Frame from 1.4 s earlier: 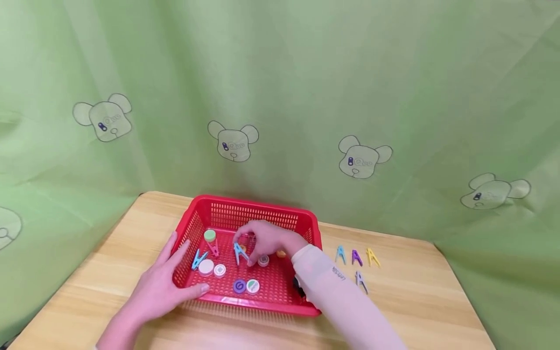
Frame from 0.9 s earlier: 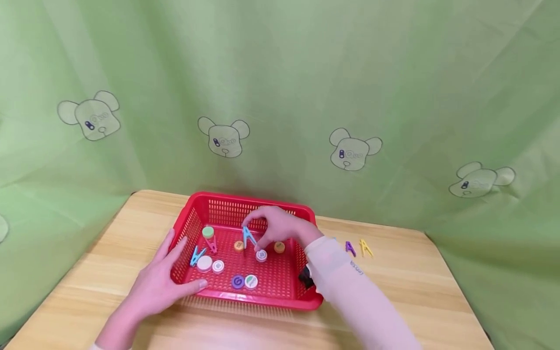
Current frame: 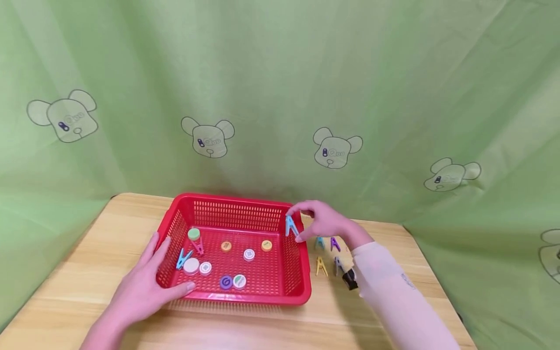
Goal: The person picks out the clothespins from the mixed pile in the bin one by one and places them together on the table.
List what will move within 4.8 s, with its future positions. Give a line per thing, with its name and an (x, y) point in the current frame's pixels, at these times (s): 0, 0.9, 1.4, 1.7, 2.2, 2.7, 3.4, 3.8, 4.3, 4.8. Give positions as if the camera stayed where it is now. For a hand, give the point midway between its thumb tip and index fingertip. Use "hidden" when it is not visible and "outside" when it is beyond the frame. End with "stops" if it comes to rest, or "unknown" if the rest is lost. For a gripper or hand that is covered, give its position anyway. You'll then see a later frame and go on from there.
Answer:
light blue clothespin: (291, 226) (330, 239) (341, 250) (350, 255) (357, 262) (357, 267) stops
right hand: (304, 227) (341, 240) (355, 250) (363, 256) (369, 262) (369, 267) (369, 266) (370, 261) (359, 245) (340, 230)

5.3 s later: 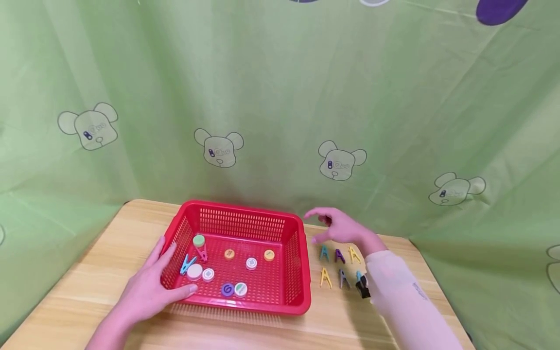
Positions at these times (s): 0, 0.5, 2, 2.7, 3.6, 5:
right hand: (320, 229) (296, 226) (238, 234) (228, 245) (217, 250) (212, 251)

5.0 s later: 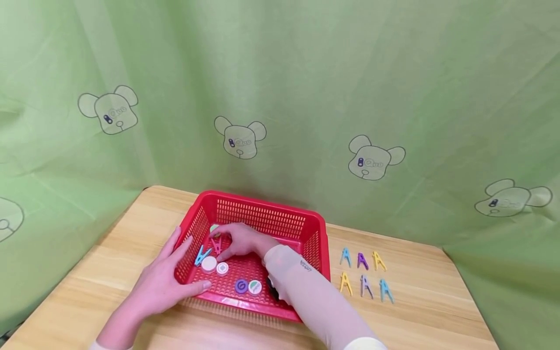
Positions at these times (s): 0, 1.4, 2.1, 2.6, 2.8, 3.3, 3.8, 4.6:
pink clothespin: (217, 246) (224, 242) (249, 235) (265, 228) (275, 227) (301, 231) (319, 242) (337, 263)
right hand: (227, 246) (234, 243) (258, 235) (275, 227) (284, 226) (310, 231) (329, 243) (348, 264)

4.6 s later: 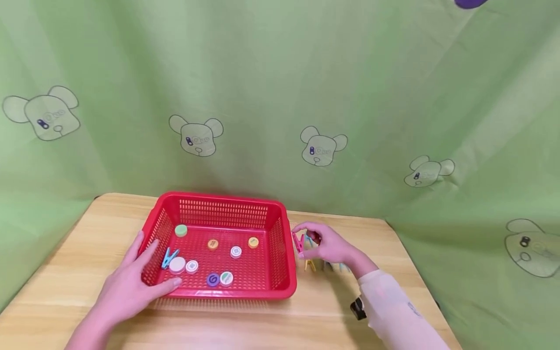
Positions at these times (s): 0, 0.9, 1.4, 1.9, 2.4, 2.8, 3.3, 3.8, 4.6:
pink clothespin: (299, 243) (313, 285) (313, 292) (311, 292) (311, 291) (310, 289) (313, 286) stops
right hand: (308, 243) (321, 284) (321, 290) (324, 285) (328, 283) (329, 287) (328, 287) (325, 289) (332, 289)

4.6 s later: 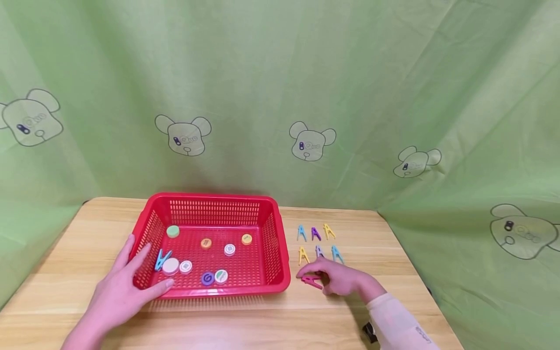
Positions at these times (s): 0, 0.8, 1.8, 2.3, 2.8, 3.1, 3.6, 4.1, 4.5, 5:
right hand: (326, 282) (323, 283) (322, 282) (319, 282) (321, 282) (325, 278) (330, 259) (305, 238) (284, 224) (250, 217)

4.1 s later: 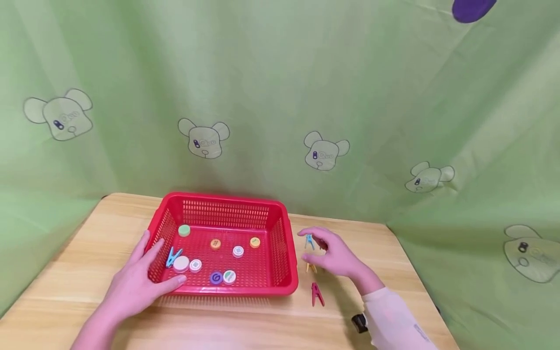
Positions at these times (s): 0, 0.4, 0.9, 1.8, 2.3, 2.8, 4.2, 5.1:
light blue clothespin: (173, 257) (173, 257) (173, 257) (173, 257) (173, 257) (173, 255) (177, 249) (180, 244)
right hand: (314, 244) (294, 230) (262, 220) (209, 238) (204, 246) (201, 253) (198, 247) (200, 240)

